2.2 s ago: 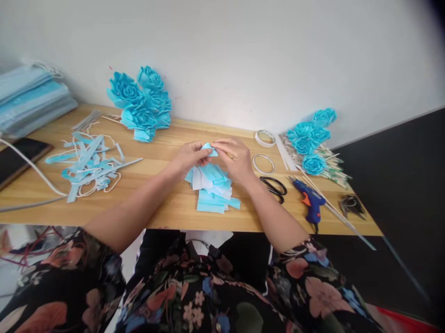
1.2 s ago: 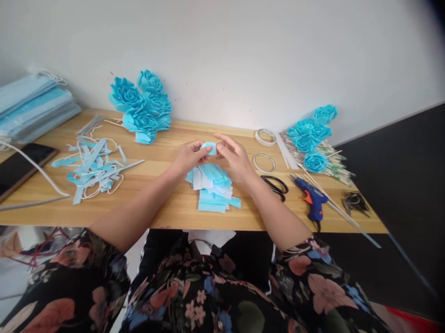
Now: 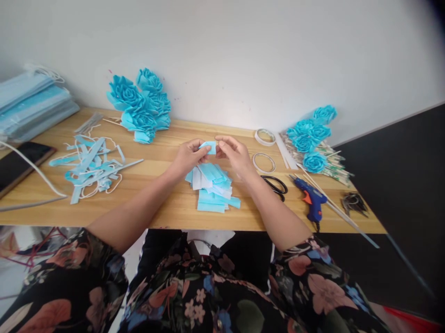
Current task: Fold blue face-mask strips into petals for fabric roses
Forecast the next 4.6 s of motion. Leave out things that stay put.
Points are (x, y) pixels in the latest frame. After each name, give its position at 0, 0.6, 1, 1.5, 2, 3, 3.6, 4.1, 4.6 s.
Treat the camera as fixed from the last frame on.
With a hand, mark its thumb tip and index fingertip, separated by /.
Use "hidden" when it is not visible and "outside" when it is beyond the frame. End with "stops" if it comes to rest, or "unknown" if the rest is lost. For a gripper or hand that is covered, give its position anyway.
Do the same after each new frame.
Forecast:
small white tape piece: hidden hidden hidden hidden (249, 174) (245, 172) (255, 159) hidden hidden
left hand: (213, 147)/(208, 152) (211, 142)/(206, 152) (214, 149)/(207, 154) (217, 152)/(209, 157) (209, 149)/(206, 152) (209, 150)/(207, 155) (217, 156)/(211, 160) stops
right hand: (218, 142)/(216, 140) (213, 149)/(217, 154) (214, 149)/(218, 154) (213, 150)/(216, 154) (274, 126)/(271, 134) (250, 175)/(250, 178) (256, 160)/(253, 160) (226, 152)/(216, 150) (224, 154)/(215, 154)

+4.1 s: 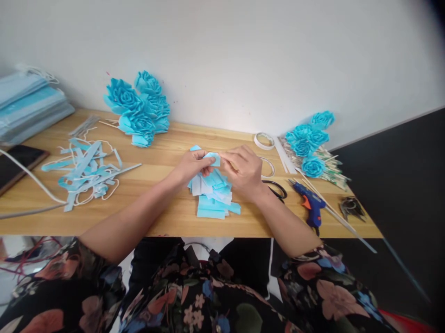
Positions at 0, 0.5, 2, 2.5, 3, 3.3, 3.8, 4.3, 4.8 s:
right hand: (226, 157)/(217, 155) (224, 159)/(215, 159) (220, 161)/(218, 147) (219, 162)/(217, 149) (223, 158)/(219, 149) (221, 160)/(218, 150) (221, 160)/(219, 147) (236, 149)/(231, 141) (251, 180)/(245, 176)

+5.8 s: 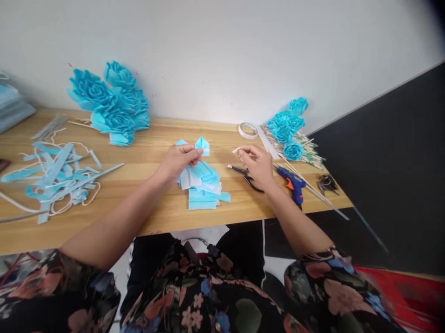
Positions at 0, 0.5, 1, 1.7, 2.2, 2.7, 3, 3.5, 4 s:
blue mask-fabric petal: (203, 146) (203, 147) (202, 147) (201, 147) (201, 145) (201, 145) (209, 152) (209, 157) (199, 148)
small white tape piece: hidden hidden hidden hidden (232, 163) (231, 163) (220, 163) (211, 161) (205, 153)
right hand: (239, 151)/(235, 152) (239, 148)/(234, 150) (239, 172)/(234, 171) (234, 166)/(234, 169) (237, 164)/(234, 165) (236, 163)/(233, 165) (226, 163)/(222, 166) (219, 161)/(217, 166) (223, 160)/(219, 162)

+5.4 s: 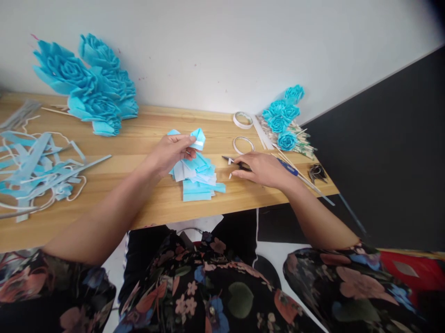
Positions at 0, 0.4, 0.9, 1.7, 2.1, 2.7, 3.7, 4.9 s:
black-handled scissors: (243, 166) (243, 166) (247, 170) (252, 164) stops
small white tape piece: (230, 176) (224, 148) (229, 147) (235, 142) (226, 137) (206, 126) hidden (199, 138)
right hand: (232, 173)/(232, 163) (231, 156)/(225, 153) (229, 145)/(234, 164) (237, 140)/(233, 152) (239, 141)/(230, 146) (206, 126)/(196, 134) (207, 136)/(205, 143) (204, 138)/(199, 125)

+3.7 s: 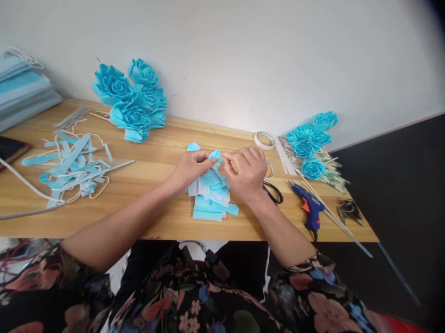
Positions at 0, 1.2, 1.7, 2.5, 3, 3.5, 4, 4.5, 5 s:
right hand: (227, 156)/(224, 162) (224, 157)/(220, 143) (223, 157)/(218, 147) (228, 152)/(221, 145) (221, 158)/(218, 147) (226, 153)/(221, 146) (229, 151)/(225, 145) (219, 160)/(218, 145) (220, 158)/(218, 146)

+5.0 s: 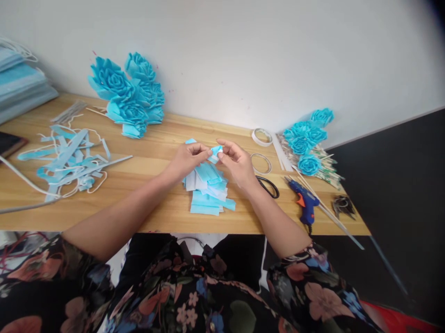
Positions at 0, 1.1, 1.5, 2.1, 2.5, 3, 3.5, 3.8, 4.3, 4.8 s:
blue mask-fabric petal: (216, 154) (207, 143) (197, 141) (186, 140) (188, 138) (188, 137) (183, 134) stops
blue mask-fabric petal: (191, 142) (191, 142) (191, 142) (191, 142) (191, 142) (191, 142) (189, 147) (193, 150) (176, 126) hidden
left hand: (215, 152)/(209, 158) (203, 141)/(200, 144) (172, 138)/(180, 135) (178, 146)/(186, 148) (177, 140)/(186, 141) (180, 140)/(184, 138) (188, 144)/(188, 140) (191, 155)/(191, 153) (171, 134)/(174, 130) (187, 140)/(185, 131)
right hand: (218, 153)/(216, 141) (224, 148)/(220, 140) (229, 145)/(225, 139) (229, 145)/(224, 140) (227, 147)/(222, 143) stops

